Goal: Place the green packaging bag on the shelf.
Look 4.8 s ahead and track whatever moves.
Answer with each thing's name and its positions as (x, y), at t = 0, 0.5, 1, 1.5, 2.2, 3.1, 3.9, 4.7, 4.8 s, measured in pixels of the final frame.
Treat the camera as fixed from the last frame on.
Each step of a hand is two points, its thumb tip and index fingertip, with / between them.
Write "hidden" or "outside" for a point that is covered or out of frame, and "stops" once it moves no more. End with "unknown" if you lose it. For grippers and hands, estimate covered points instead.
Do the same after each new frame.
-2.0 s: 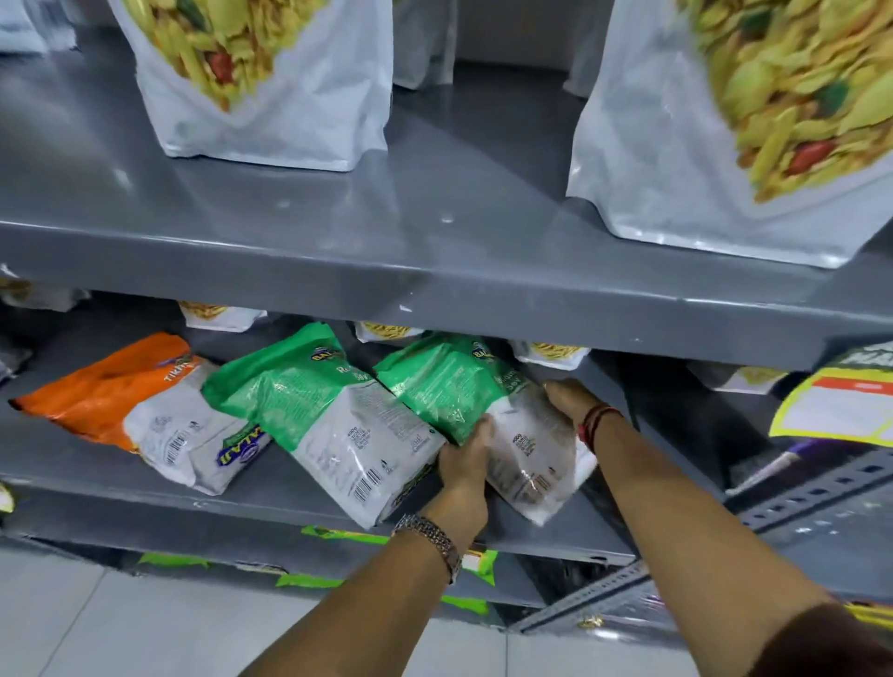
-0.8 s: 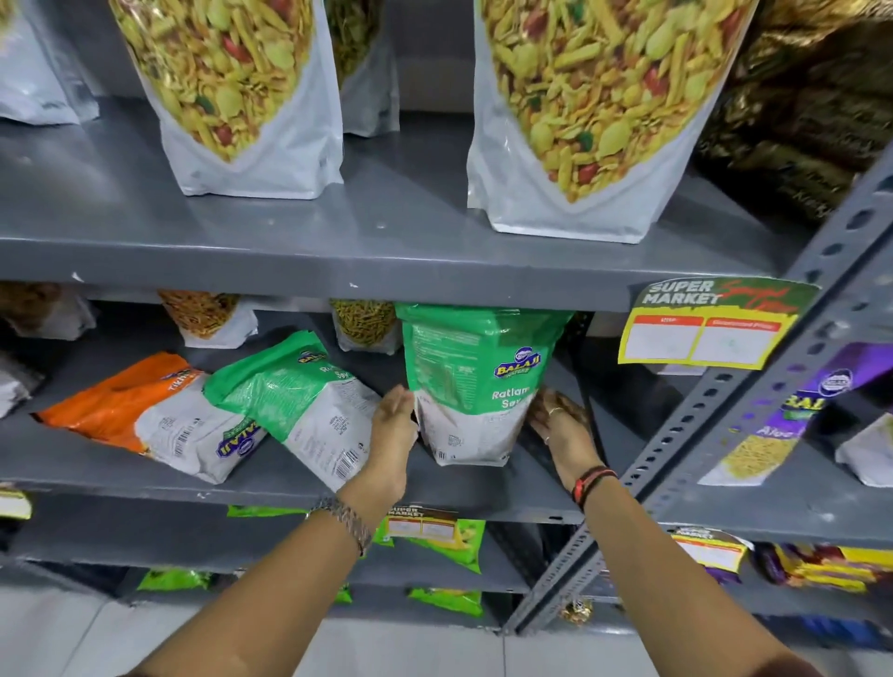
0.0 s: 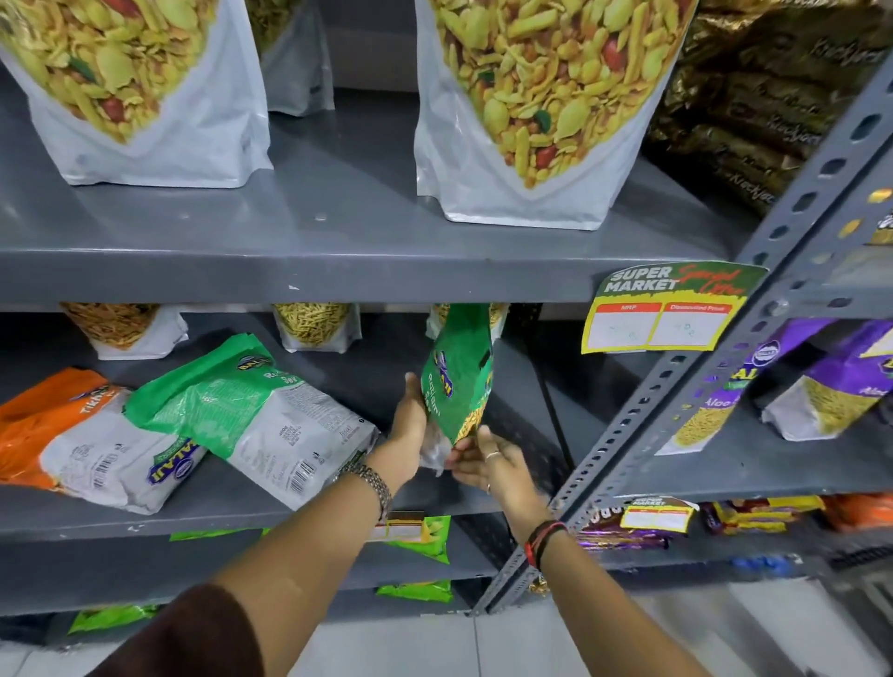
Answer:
green Balaji Ratlami Sev bag: (456, 384) (457, 387) (461, 371) (478, 372) stops
green Balaji Ratlami Sev bag: (254, 417) (254, 417) (254, 417) (254, 417) (251, 427) (250, 381) (274, 390) (260, 382) (258, 382)
left hand: (417, 375)/(457, 392) (423, 450)/(435, 445) (389, 398)/(419, 398) (392, 480)/(402, 475) (238, 438)/(264, 449) (191, 359)/(216, 362) (230, 384)/(276, 396) (207, 408)/(250, 402) (198, 390)/(250, 384)
right hand: (480, 426)/(458, 452) (523, 352)/(482, 364) (526, 404)/(492, 397) (455, 457)/(441, 457) (322, 383)/(334, 393) (343, 375)/(328, 385) (300, 426)/(285, 448) (365, 366)/(327, 373) (366, 382)/(335, 385)

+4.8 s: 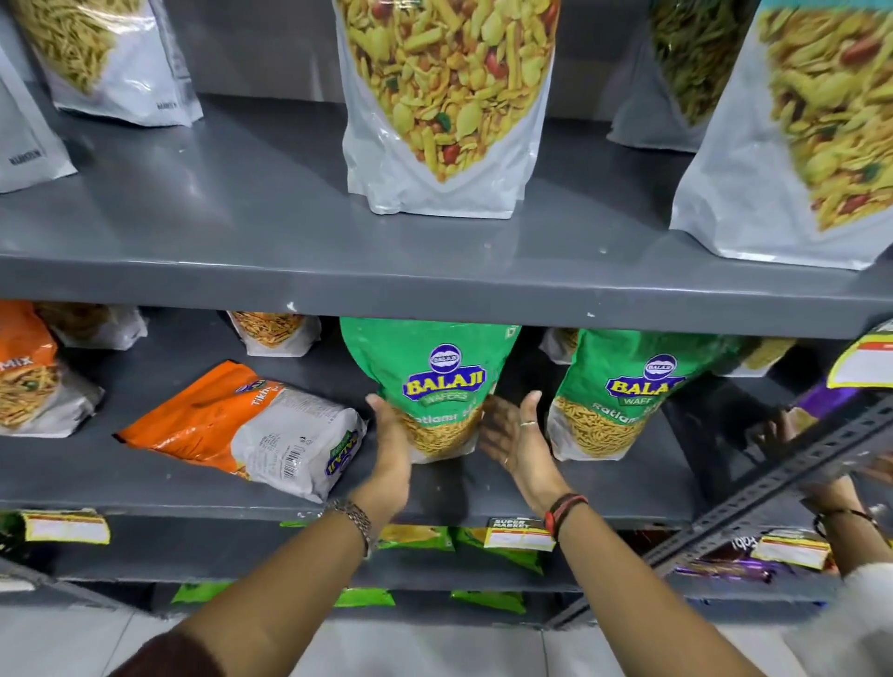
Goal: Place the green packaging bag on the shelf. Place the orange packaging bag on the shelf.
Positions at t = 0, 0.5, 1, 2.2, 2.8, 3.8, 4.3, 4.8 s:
green Balaji Ratlami Sev bag: (433, 388) (450, 381) stops
orange Balaji Tikha Mitha Mix bag: (251, 429) (251, 429) (259, 434) (236, 381) (248, 401) (234, 380) (246, 373) (246, 373)
left hand: (378, 392)/(407, 388) (357, 487)/(370, 484) (215, 457)/(230, 477) (130, 356)/(159, 363) (225, 391)/(257, 418) (169, 397)/(222, 397) (125, 412)/(172, 421) outside
right hand: (533, 395)/(488, 395) (431, 461)/(419, 459) (315, 389)/(314, 393) (309, 407)/(286, 401) (260, 437)/(226, 466) (315, 384)/(284, 381) (283, 445)/(278, 447) (77, 415)/(109, 398)

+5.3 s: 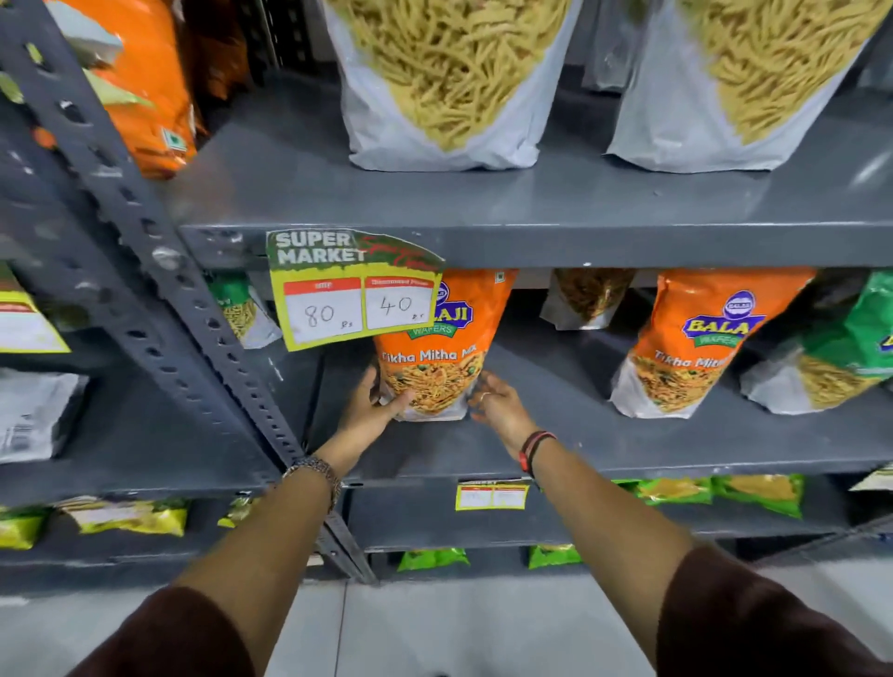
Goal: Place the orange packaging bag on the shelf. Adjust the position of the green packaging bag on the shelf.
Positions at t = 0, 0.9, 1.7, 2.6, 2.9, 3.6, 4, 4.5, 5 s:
green Balaji Ratlami Sev bag: (830, 349) (830, 349) (830, 349) (830, 349) (830, 349) (884, 340) outside stops
orange Balaji Tikha Mitha Mix bag: (702, 342) (702, 342) (676, 338) (648, 342) stops
left hand: (415, 389)/(388, 356) (516, 433)/(505, 424) (636, 408)/(607, 376) (693, 439)/(674, 423) (796, 413)/(749, 378) (815, 434)/(770, 376) (835, 444)/(852, 444) outside/(882, 372) outside
right hand: (473, 400)/(460, 379) (664, 433)/(657, 420) (691, 434)/(673, 381) outside/(881, 412) (881, 408)/(874, 370) (875, 419)/(851, 374) outside/(881, 397) outside outside

